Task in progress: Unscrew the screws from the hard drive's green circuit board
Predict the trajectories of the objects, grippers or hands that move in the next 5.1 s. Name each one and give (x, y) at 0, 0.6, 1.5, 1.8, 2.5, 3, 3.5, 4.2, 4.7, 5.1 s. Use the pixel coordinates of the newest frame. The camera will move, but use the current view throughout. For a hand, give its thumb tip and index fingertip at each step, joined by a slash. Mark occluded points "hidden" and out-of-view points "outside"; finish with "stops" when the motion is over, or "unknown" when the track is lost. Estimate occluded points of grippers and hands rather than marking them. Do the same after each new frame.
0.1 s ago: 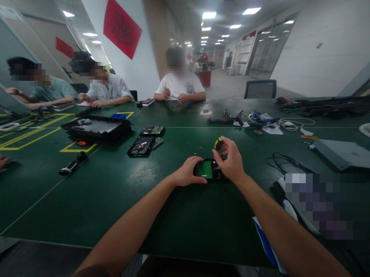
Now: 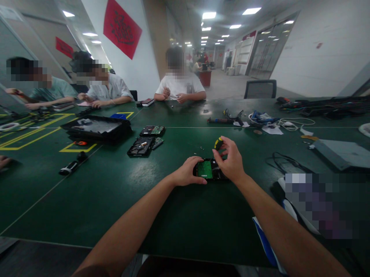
left hand: (206, 184)/(206, 160) (204, 182)/(206, 160) (205, 175)/(205, 161) (205, 176)/(206, 161) (205, 176)/(206, 159) (205, 176)/(206, 162) (205, 176)/(206, 169) stops

